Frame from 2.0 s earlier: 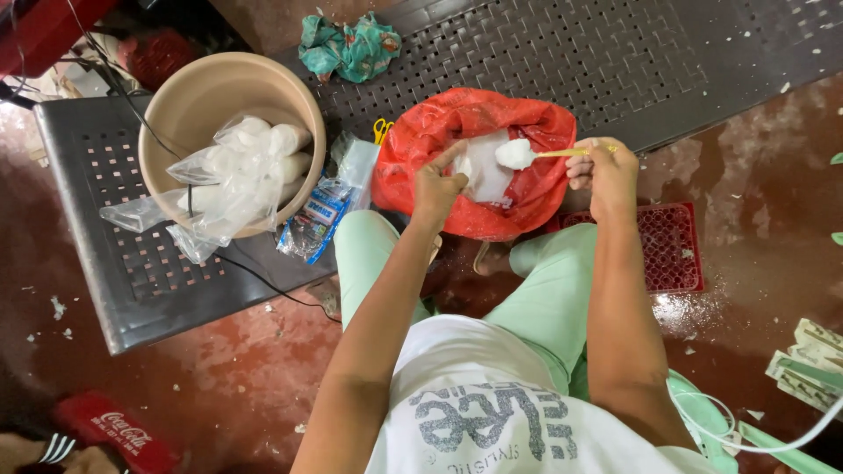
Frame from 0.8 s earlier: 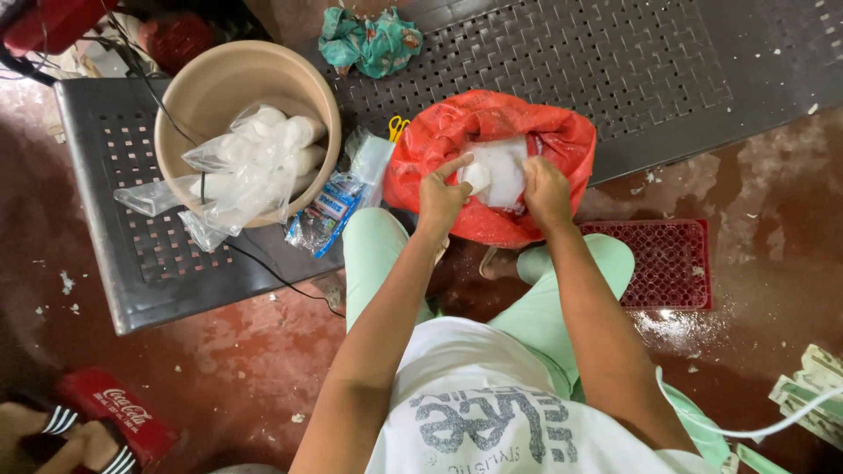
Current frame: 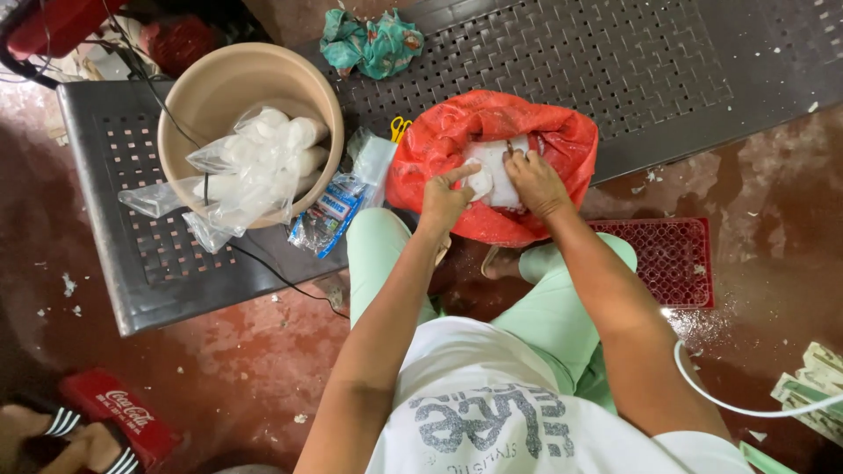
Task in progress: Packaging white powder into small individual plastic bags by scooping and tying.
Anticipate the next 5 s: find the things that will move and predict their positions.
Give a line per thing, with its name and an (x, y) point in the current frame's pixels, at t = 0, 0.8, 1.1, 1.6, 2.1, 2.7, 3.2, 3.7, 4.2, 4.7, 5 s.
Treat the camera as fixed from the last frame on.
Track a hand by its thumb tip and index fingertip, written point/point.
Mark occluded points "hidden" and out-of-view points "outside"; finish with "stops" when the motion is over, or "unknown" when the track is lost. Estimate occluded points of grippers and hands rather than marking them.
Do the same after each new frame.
gold spoon: (510, 150) (520, 164) (532, 141) (539, 155) (542, 167) (546, 169) (563, 153) (493, 161) (532, 154) (537, 151) (528, 179)
small clear plastic bag of white powder: (478, 182) (481, 179) (483, 176) (495, 176) (483, 182) (482, 171) (490, 172) (481, 171) stops
left hand: (468, 193)/(476, 169) (472, 191)/(478, 167) (474, 189)/(478, 168) (484, 178)/(491, 176) (467, 187)/(481, 177) (471, 180)/(484, 144) (482, 181)/(496, 142) (478, 183)/(487, 142) (468, 182)/(473, 143) (467, 181)/(472, 145) (473, 180)/(480, 140)
right hand: (513, 166)/(510, 162) (517, 184)/(514, 177) (521, 160)/(519, 159) (555, 153)/(549, 153) (557, 158)/(544, 162) (585, 157)/(566, 159) (616, 134)/(590, 138) (500, 151)/(504, 149) (552, 143)/(544, 143) (546, 140)/(543, 144) (538, 167)/(533, 173)

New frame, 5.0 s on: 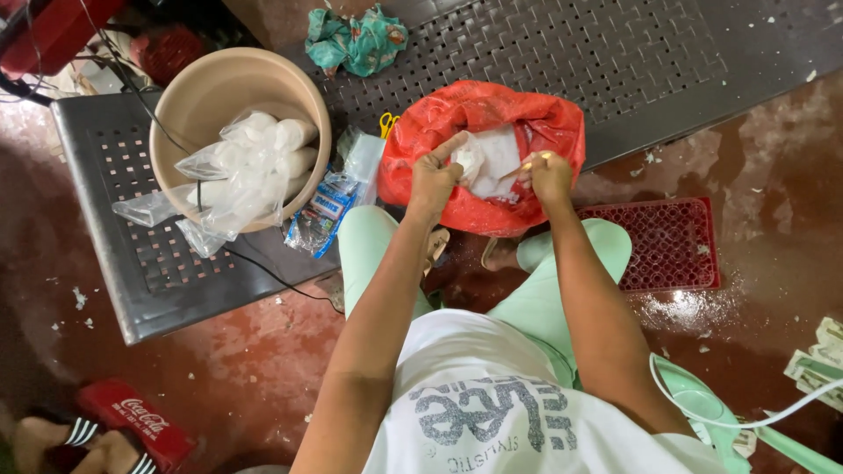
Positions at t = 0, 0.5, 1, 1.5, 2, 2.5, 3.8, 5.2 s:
gold spoon: (516, 170) (515, 168) (556, 146) (514, 155) (470, 164) (535, 124) (521, 156) hidden
left hand: (457, 174)/(462, 133) (456, 169)/(461, 128) (465, 179)/(470, 135) (468, 176)/(467, 133) (466, 178)/(468, 134) (459, 178)/(461, 137) (449, 173)/(456, 142) (475, 177)/(482, 134)
right hand: (525, 157)/(521, 163) (519, 153)/(523, 160) (604, 128)/(587, 129) (471, 145)/(472, 146) (472, 160)/(474, 164) (573, 122)/(557, 124) (534, 145)/(528, 152) (484, 135)/(485, 139)

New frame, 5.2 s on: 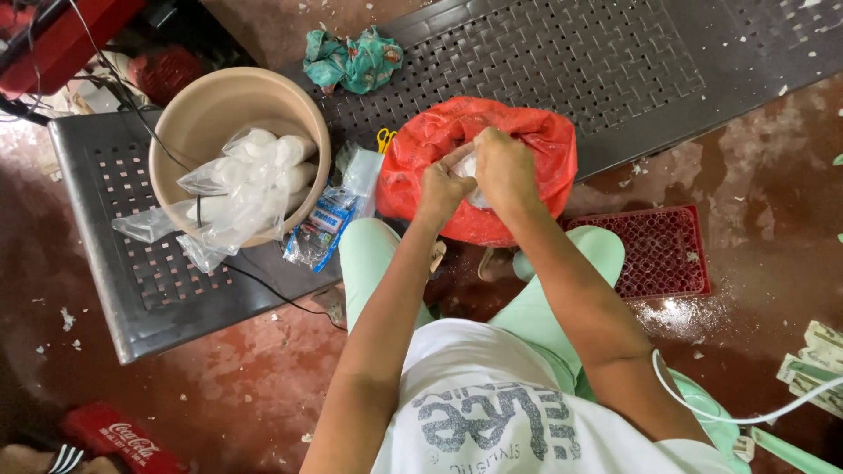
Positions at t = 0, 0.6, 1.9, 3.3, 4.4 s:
gold spoon: hidden (533, 130) (531, 160) (501, 187) (548, 170)
right hand: (480, 146)/(482, 149) (567, 127)/(553, 129) (552, 151)/(540, 153) (505, 174)/(502, 179) (583, 154)/(571, 153)

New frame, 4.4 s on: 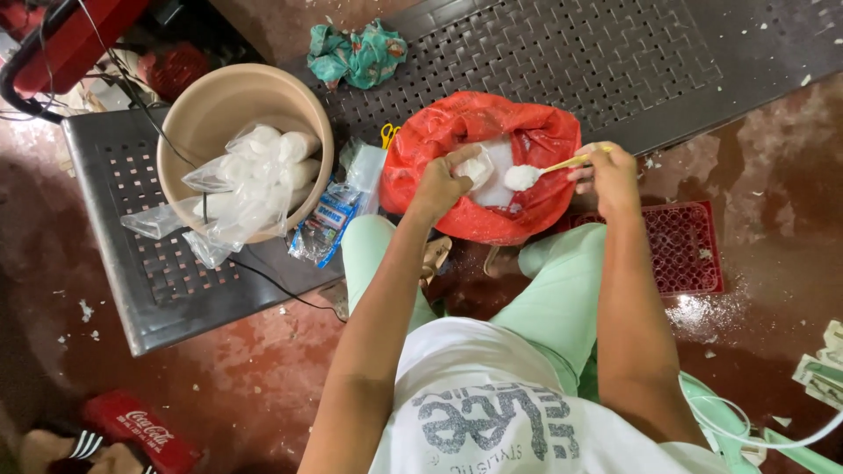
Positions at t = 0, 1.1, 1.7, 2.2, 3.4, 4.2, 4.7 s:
gold spoon: (556, 167) (539, 142) (521, 185) (554, 162) (501, 151) (523, 180) (561, 148)
right hand: (592, 151)/(580, 150) (562, 135)/(547, 137) (531, 170)/(524, 175) (598, 141)/(584, 145) (512, 148)/(501, 150) (525, 166)/(524, 173) (608, 122)/(593, 128)

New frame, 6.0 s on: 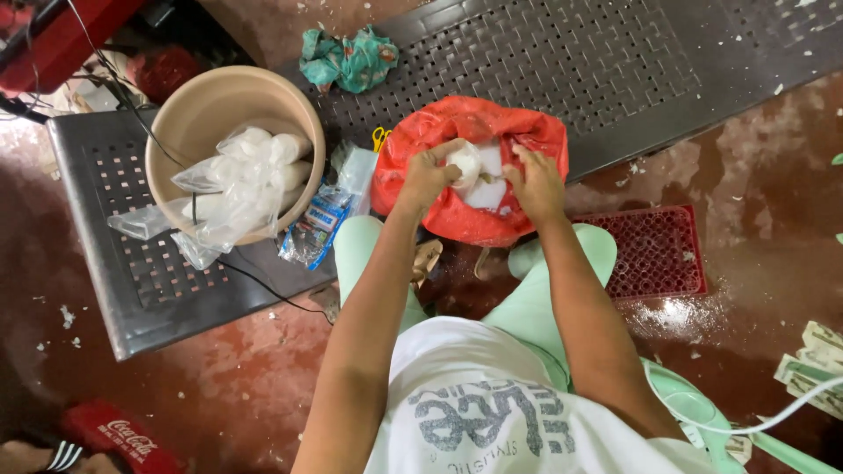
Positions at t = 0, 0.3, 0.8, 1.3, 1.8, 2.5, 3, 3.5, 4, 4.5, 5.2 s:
small clear plastic bag of white powder: (464, 165) (472, 165) (480, 161) (496, 138) (492, 138) (498, 142) (488, 161) (481, 195) (468, 224) (478, 254) (470, 182)
left hand: (459, 173)/(464, 138) (469, 170)/(474, 131) (433, 147)/(436, 142) (533, 161)/(481, 90) (445, 73)/(478, 97) (544, 138)/(500, 63) (518, 132)/(505, 124) (495, 173)/(499, 222) (433, 111)/(438, 162) (457, 93)/(459, 160) (432, 59)/(448, 76)
right hand: (506, 167)/(514, 149) (456, 195)/(466, 146) (483, 127)/(479, 128) (489, 98)/(493, 113) (584, 121)/(555, 115) (544, 137)/(514, 130) (525, 153)/(497, 150) (452, 250)/(509, 185) (461, 278)/(467, 248) (488, 281)/(446, 257) (458, 218)/(484, 173)

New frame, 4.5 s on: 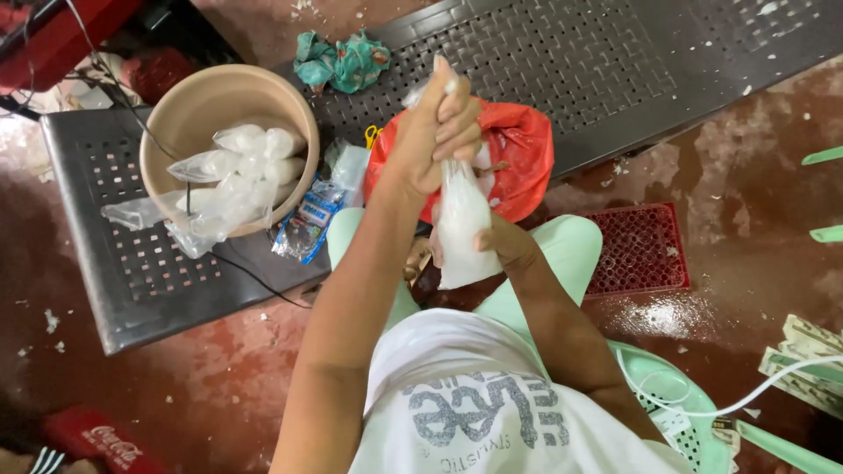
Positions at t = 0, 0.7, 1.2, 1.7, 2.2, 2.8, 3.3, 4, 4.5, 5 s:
gold spoon: hidden hidden hidden hidden (486, 172) (473, 179) (531, 158) (558, 99) (536, 129) (510, 108)
small clear plastic bag of white powder: (464, 217) (456, 158) (443, 146) (433, 140) (431, 129) (431, 128) (438, 133) (484, 138) (492, 156) (486, 149)
left hand: (441, 60)/(444, 124) (417, 29)/(433, 53) (451, 73)/(444, 102) (412, 77)/(406, 103) (405, 71)/(413, 84) (405, 64)/(406, 85) (433, 66)/(425, 83) (493, 72)/(484, 86) (501, 104)/(492, 118) (496, 95)/(485, 109)
right hand: (474, 245)/(435, 229) (446, 200)/(470, 157) (450, 159)/(459, 130) (448, 113)/(451, 125) (480, 169)/(495, 165) (489, 179)/(478, 176) (562, 152)/(549, 165) (594, 84)/(592, 94) (562, 111)/(564, 124) (544, 113)/(546, 119)

